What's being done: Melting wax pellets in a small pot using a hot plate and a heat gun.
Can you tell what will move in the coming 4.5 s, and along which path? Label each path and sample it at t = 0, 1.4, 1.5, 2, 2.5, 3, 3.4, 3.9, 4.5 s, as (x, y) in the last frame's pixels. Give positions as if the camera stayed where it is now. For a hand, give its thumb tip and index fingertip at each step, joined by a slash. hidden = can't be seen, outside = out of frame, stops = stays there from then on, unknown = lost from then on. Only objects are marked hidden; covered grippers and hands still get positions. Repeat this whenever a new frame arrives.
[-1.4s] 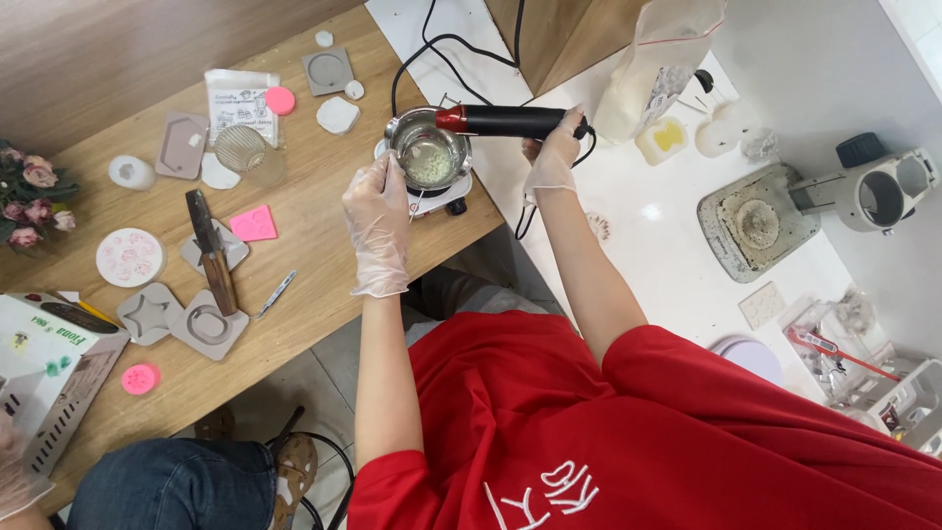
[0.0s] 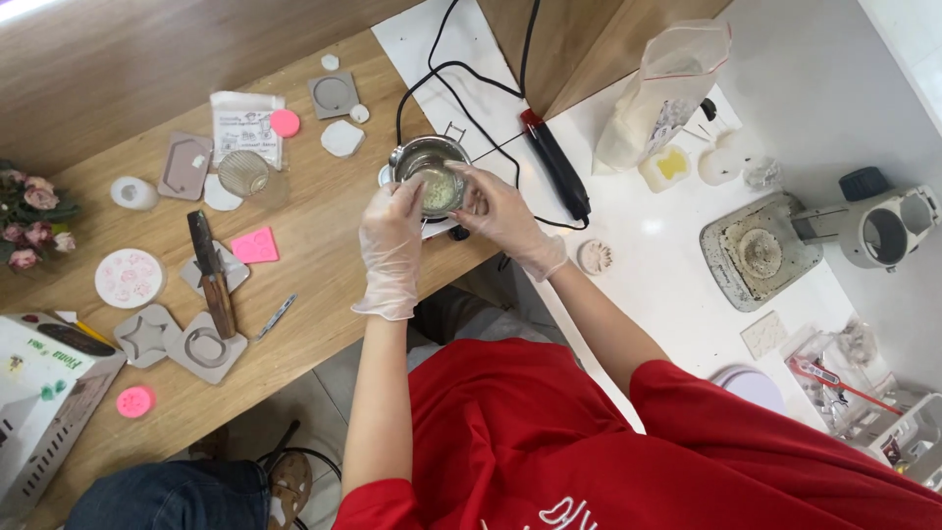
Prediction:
left hand: (424, 187)/(425, 176) (415, 255)/(399, 221) (414, 255)/(397, 220) (414, 255)/(398, 222) (414, 254)/(397, 219) (459, 278)/(453, 266) (473, 238)/(470, 238) (470, 233)/(469, 232) (397, 259)/(398, 250)
right hand: (444, 213)/(448, 160) (471, 142)/(465, 145) (463, 153)/(453, 156) (464, 145)/(453, 148) (468, 141)/(457, 146) (470, 143)/(460, 148) stops

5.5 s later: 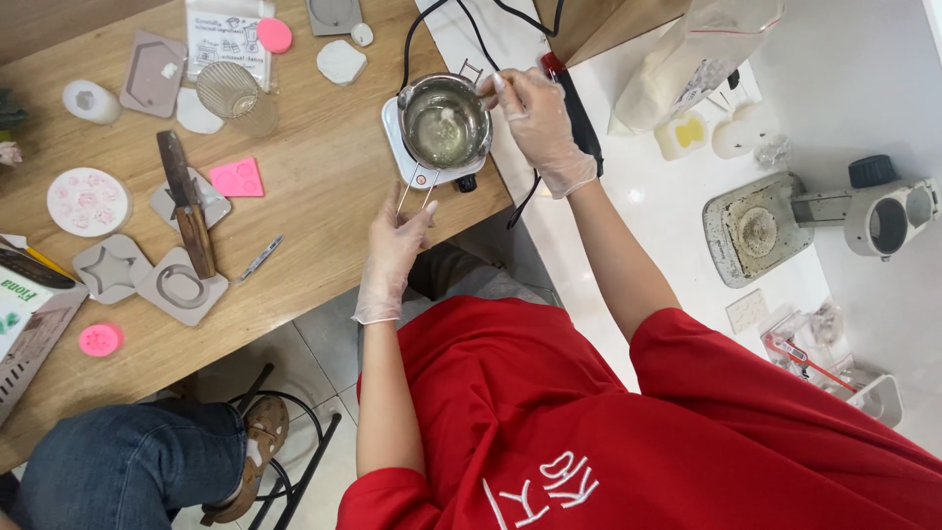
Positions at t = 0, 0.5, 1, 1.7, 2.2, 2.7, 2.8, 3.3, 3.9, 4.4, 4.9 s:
thin metal stirring spoon: (480, 97) (482, 120) (490, 129) (487, 140) (481, 137) (496, 132) (485, 130) (504, 104) (501, 109) (499, 106) (509, 105)
left hand: (431, 210)/(396, 183) (434, 208)/(433, 212) (436, 207)/(436, 215) (439, 208)/(439, 219) (441, 208)/(441, 220) (438, 205)/(437, 215) stops
right hand: (494, 80)/(482, 91) (491, 107)/(482, 112) (496, 116)/(493, 122) (496, 123)/(491, 135) (494, 120)/(485, 130) (507, 105)/(503, 122) (498, 111)/(492, 125) (518, 82)/(512, 97) (517, 84)/(507, 103) (507, 94)/(499, 105) (531, 77)/(519, 99)

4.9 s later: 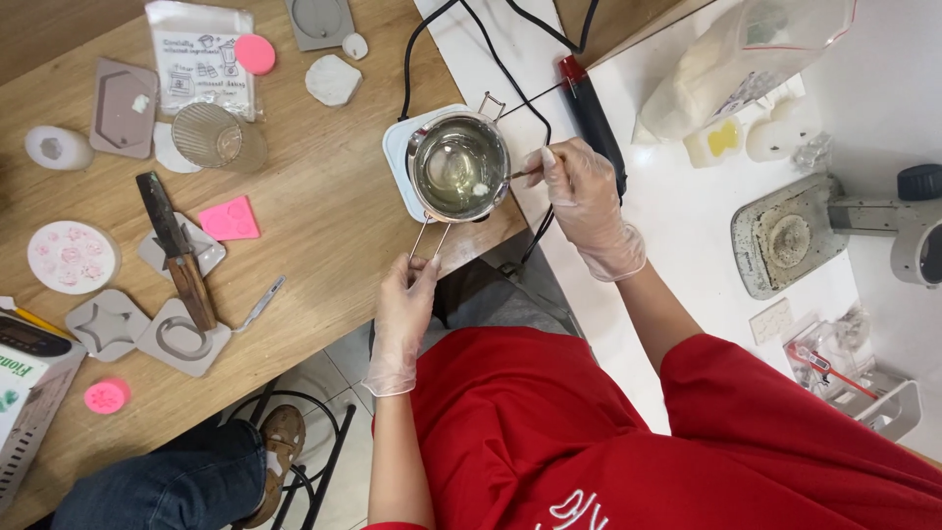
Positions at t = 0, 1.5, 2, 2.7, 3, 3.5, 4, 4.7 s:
thin metal stirring spoon: (517, 175) (501, 181) (504, 183) (507, 181) (506, 172) (503, 177) (505, 170) (510, 150)
right hand: (542, 148)/(528, 167) (512, 165)/(507, 176) (518, 154)/(511, 173) (525, 155)/(517, 172) (525, 153)/(516, 166) (525, 154)/(518, 169) (526, 160)/(519, 166) (523, 142)/(510, 142)

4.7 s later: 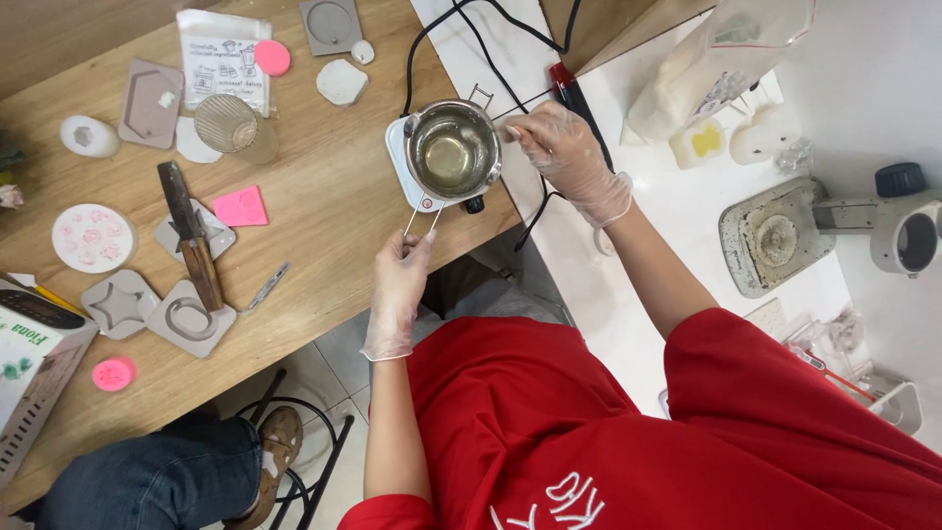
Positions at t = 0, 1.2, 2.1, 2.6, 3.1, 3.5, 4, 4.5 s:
thin metal stirring spoon: (502, 131) (504, 170) (476, 162) (482, 146) (451, 142) (470, 144) stops
left hand: (429, 237)/(428, 250) (438, 238)/(421, 201) stops
right hand: (513, 123)/(502, 124) (516, 177)/(525, 177) (491, 163)/(493, 162) (497, 141)/(495, 135) (459, 141)/(460, 136) (471, 135)/(474, 135) (485, 124)/(479, 129) (472, 119)/(468, 125)

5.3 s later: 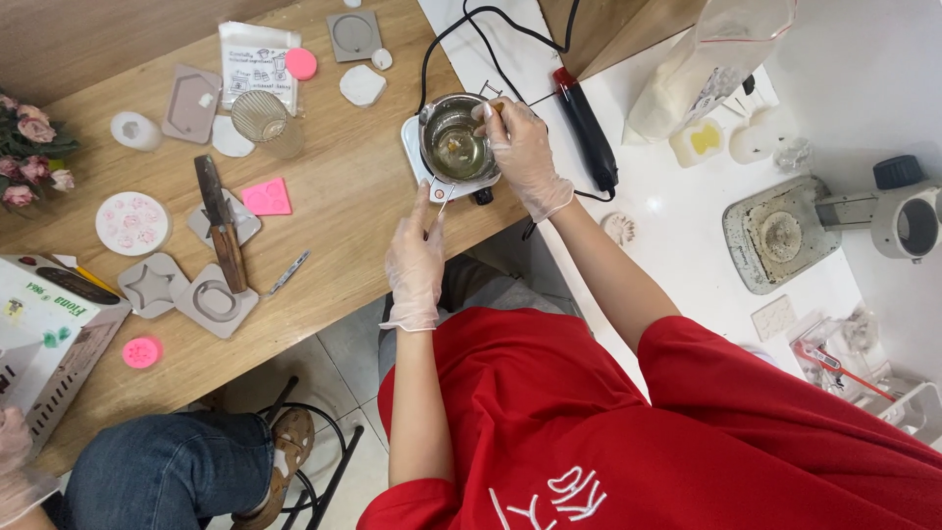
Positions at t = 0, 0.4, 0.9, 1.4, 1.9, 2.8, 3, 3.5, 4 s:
thin metal stirring spoon: (474, 130) (471, 132) (466, 130) (470, 124) (468, 128) (486, 137) (487, 138) (488, 134) (497, 127)
right hand: (484, 106)/(475, 115) (479, 109)/(472, 116) (476, 110)/(467, 117) (481, 106)/(476, 109) (478, 112)/(472, 112) (492, 122)/(485, 128) (494, 124)/(484, 130) (488, 117)/(483, 128) (504, 113)/(496, 118)

